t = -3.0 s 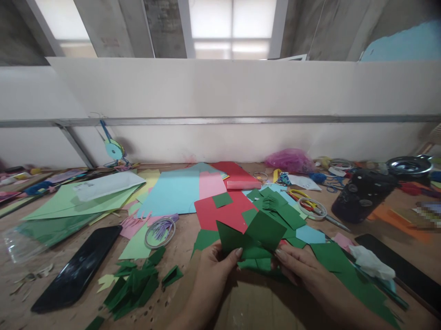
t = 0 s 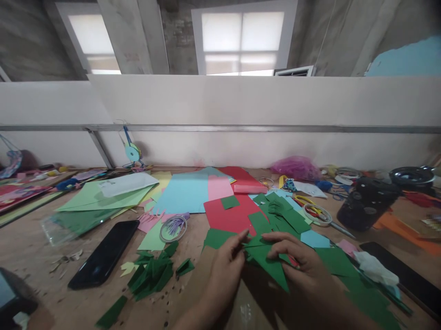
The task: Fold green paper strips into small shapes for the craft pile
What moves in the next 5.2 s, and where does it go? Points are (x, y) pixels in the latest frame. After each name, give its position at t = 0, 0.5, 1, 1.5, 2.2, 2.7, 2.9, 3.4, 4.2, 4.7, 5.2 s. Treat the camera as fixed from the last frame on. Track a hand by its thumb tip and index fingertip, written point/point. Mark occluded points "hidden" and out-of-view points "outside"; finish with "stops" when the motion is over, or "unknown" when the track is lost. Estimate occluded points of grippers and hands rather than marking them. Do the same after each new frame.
folded dark green paper: (265, 258) (262, 249) (260, 244) (266, 246) (267, 246) (270, 247) (274, 247) (270, 248) (264, 246) (262, 247) (271, 249)
left hand: (246, 251)/(251, 234) (257, 249)/(251, 259) (263, 253)/(252, 261) (264, 253)/(258, 269) (268, 258)/(259, 270) (266, 258)/(261, 271) (259, 249)/(259, 265) (266, 260)/(261, 267) (269, 260)/(265, 267) (264, 258)/(261, 265) (262, 261)/(258, 271)
right hand: (277, 259)/(270, 264) (278, 262)/(267, 260) (270, 260)/(270, 263) (272, 249)/(279, 259) (274, 249)/(281, 257) (272, 250)/(275, 254) (274, 246)/(278, 252) (271, 251)/(274, 253) (268, 250)/(275, 262) (272, 250)/(280, 265) (273, 252)/(274, 256)

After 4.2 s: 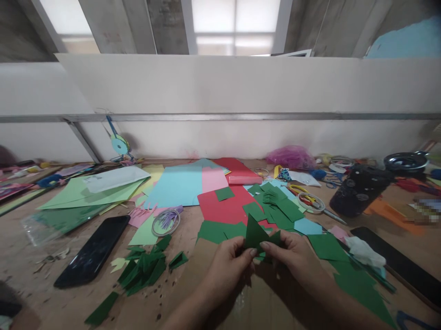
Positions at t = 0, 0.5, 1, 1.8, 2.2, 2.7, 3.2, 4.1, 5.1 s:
folded dark green paper: (258, 237) (256, 238) (264, 239) (266, 242) (272, 248) (271, 251) (268, 251) (263, 245) (259, 241)
left hand: (262, 250)/(258, 257) (257, 249)/(255, 256) (255, 252)/(251, 261) (252, 252)/(249, 261) (253, 250)/(250, 258) (257, 246)/(253, 261) (259, 248)/(251, 265) (257, 250)/(250, 263) (250, 242)/(243, 256)
right hand: (261, 241)/(269, 252) (265, 241)/(273, 254) (266, 242)/(267, 246) (265, 250)/(257, 238) (273, 243)/(273, 239) (266, 248)/(269, 247) (265, 247)/(261, 246) (267, 243)/(261, 232) (262, 242)/(270, 246)

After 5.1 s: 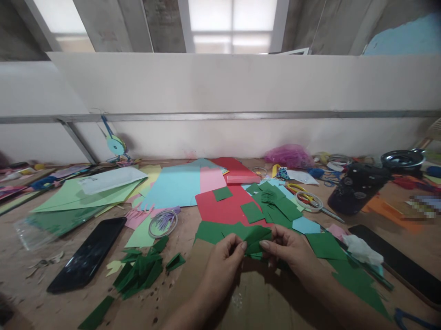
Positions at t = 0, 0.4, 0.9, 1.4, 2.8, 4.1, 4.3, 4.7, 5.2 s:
folded dark green paper: (256, 241) (257, 242) (259, 242) (261, 244) (259, 243) (262, 248) (261, 262) (249, 248) (247, 246)
left hand: (247, 243)/(241, 257) (247, 245)/(241, 257) (247, 240)/(245, 258) (253, 249)/(246, 262) (254, 252)/(245, 263) (251, 240)/(253, 259) (254, 245)/(247, 259) (250, 243)/(248, 243) (259, 252)/(253, 248)
right hand: (260, 242)/(268, 246) (259, 244)/(256, 238) (266, 237)/(260, 237) (262, 242)/(260, 245) (256, 247)/(257, 251) (270, 243)/(263, 242) (274, 251)/(255, 250) (264, 257)/(254, 254) (259, 253)/(263, 260)

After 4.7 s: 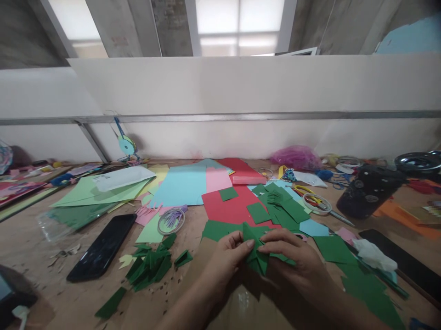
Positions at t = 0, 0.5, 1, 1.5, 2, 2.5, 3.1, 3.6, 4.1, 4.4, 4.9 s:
folded dark green paper: (256, 247) (254, 245) (256, 245) (256, 243) (259, 247) (261, 246) (256, 244) (256, 244) (258, 244) (261, 244) (265, 243)
left hand: (258, 242)/(255, 242) (267, 251)/(261, 247) (268, 251)/(262, 247) (265, 247)/(262, 244) (264, 249)/(259, 251) (267, 254)/(253, 252) (265, 251)/(262, 246) (264, 257)/(263, 246) (267, 266)/(267, 259) (267, 265)/(267, 259) (262, 254)/(262, 237)
right hand: (271, 256)/(261, 253) (266, 253)/(270, 260) (267, 252)/(270, 257) (266, 249)/(273, 258) (266, 249)/(276, 262) (269, 244)/(277, 257) (270, 254)/(268, 254) (270, 263)/(263, 261) (267, 255)/(270, 262) (269, 253)/(271, 255) (265, 251)/(264, 249)

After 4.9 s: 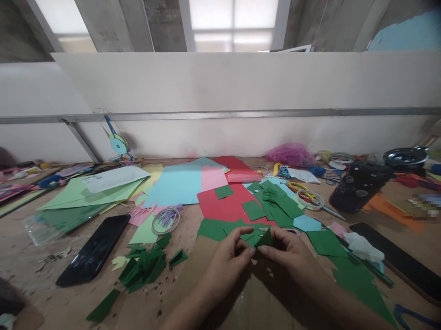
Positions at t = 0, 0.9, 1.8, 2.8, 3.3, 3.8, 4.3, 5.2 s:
folded dark green paper: (259, 240) (262, 243) (257, 247) (249, 251) (260, 248) (254, 246) (253, 251) (249, 248)
left hand: (256, 251)/(256, 235) (254, 237)/(249, 250) (257, 247)/(251, 261) (247, 246)/(243, 260) (257, 247)/(255, 256) (253, 240)/(245, 248) (255, 245)/(248, 242) (249, 241)/(242, 240)
right hand: (259, 248)/(259, 246) (259, 244)/(260, 246) (258, 247)/(266, 256) outside/(284, 319) (258, 227)/(256, 221) (257, 245)/(259, 245) (256, 250)/(262, 255) (255, 263)/(244, 256)

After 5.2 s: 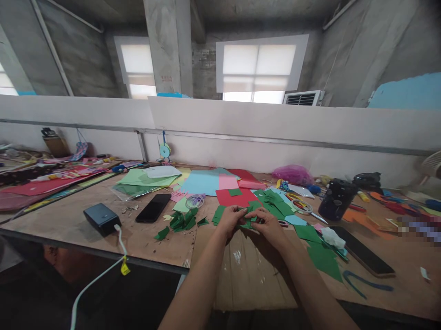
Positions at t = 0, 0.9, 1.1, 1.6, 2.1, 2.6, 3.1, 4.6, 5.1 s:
right hand: (252, 223)/(246, 219) (250, 218)/(247, 218) (250, 216)/(251, 217) (254, 215)/(255, 219) (255, 214)/(256, 218) (255, 215)/(256, 218) (254, 212)/(256, 215) (251, 215)/(253, 212) (254, 214)/(256, 215)

